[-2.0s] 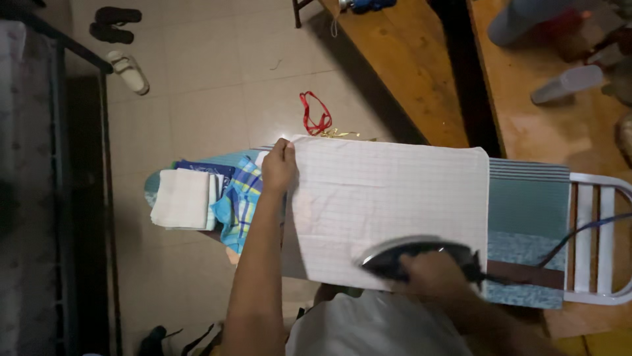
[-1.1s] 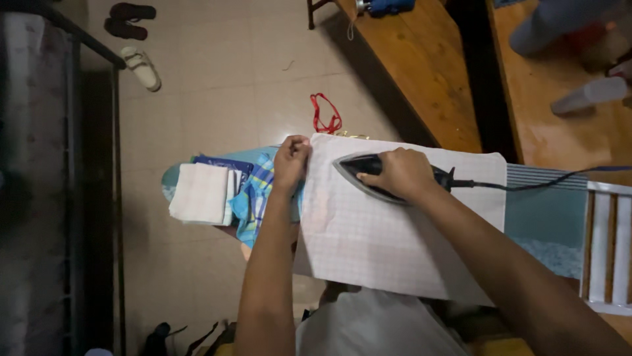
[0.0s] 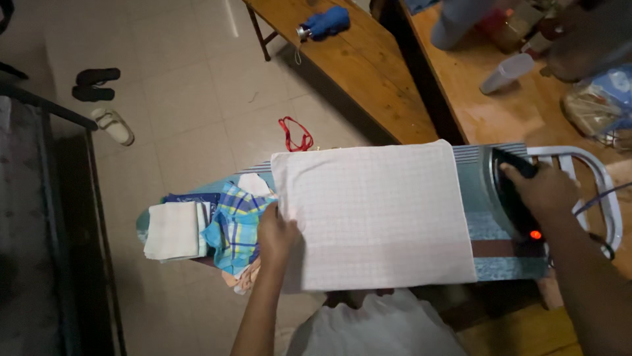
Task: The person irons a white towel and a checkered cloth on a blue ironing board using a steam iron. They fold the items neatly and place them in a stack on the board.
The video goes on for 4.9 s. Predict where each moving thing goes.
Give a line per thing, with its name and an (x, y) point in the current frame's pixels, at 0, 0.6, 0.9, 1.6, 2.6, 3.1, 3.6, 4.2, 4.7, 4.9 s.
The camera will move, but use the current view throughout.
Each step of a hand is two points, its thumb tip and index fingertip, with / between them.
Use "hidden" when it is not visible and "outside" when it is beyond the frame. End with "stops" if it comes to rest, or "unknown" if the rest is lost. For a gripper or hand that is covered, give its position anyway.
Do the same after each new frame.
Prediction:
black steam iron: (517, 193) (532, 205) (532, 205) (532, 205) (455, 191) (349, 190) (381, 190) (535, 202) (550, 151) (540, 168)
pale pinkish-white checkered towel: (371, 218) (370, 222) (372, 227) (385, 238) (383, 230) (383, 230) (383, 230) (383, 230) (389, 227) (408, 227)
left hand: (291, 221)/(276, 203) (278, 260)/(277, 268) (277, 258)/(275, 266) (297, 281)/(288, 284) (280, 179)/(277, 183) (274, 183)/(272, 183) (292, 182)/(286, 181) (429, 167)/(434, 160) (449, 166)/(441, 164) (461, 158)/(453, 155)
right hand: (500, 167)/(530, 171) (471, 258)/(475, 262) (464, 262)/(473, 262) (519, 248)/(548, 239) (432, 191)/(459, 174) (321, 197)/(346, 179) (348, 191)/(372, 175) (529, 175)/(539, 197) (546, 163)/(557, 161) (536, 182)/(546, 181)

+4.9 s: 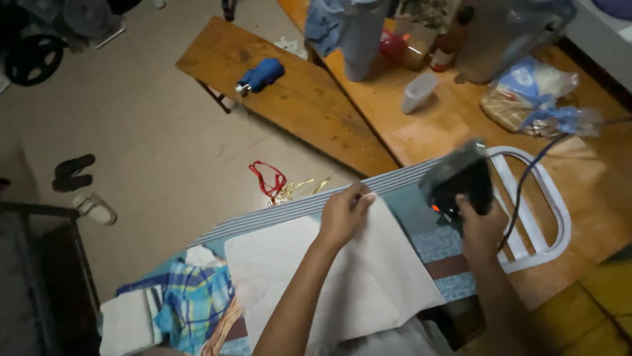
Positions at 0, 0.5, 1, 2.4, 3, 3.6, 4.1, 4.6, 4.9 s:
black steam iron: (458, 185) (472, 220) (461, 220) stops
pale pinkish-white checkered towel: (331, 277) (322, 315) (298, 301) (333, 334) (343, 296) (327, 312) (335, 295) (333, 302) (336, 301)
left hand: (372, 196)/(368, 193) (388, 233)/(383, 226) (223, 256)/(226, 233) outside (310, 285)/(308, 276) (229, 294)/(229, 291) (250, 294)/(248, 283) (238, 298)/(237, 285) (167, 319)/(161, 317)
right hand: (459, 198)/(468, 195) (463, 233)/(473, 228) (368, 278)/(372, 266) outside (387, 251)/(387, 246) (423, 264)/(433, 260) (426, 259)/(436, 255) (453, 274)/(460, 271) (511, 267)/(512, 277)

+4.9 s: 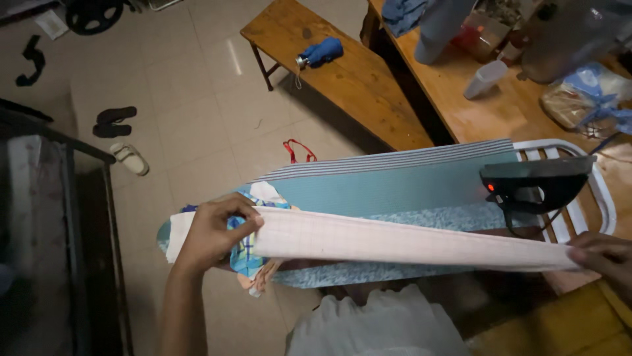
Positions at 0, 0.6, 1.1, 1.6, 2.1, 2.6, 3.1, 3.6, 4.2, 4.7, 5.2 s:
pale pinkish-white checkered towel: (410, 243) (416, 244) (405, 253) (406, 252) (410, 254) (423, 252) (421, 249) (396, 174) (405, 213) (410, 214) (398, 210)
left hand: (259, 227)/(254, 225) (268, 207)/(264, 205) (308, 254)/(310, 246) (323, 244)/(318, 232) (336, 254)/(333, 247) (314, 239)/(314, 231) (270, 220)/(267, 219) (253, 176)/(263, 164) (312, 261)/(315, 257) (342, 219)/(346, 207) (299, 187)/(297, 182)
right hand: (570, 249)/(570, 260) (559, 237)/(562, 242) (519, 260)/(530, 259) (518, 266)/(528, 264) (533, 254)/(535, 252) (566, 252)/(568, 254) (573, 242)/(573, 240) (529, 185)/(527, 176) (493, 250)/(486, 240) (374, 213)/(366, 198) (366, 212)/(354, 190)

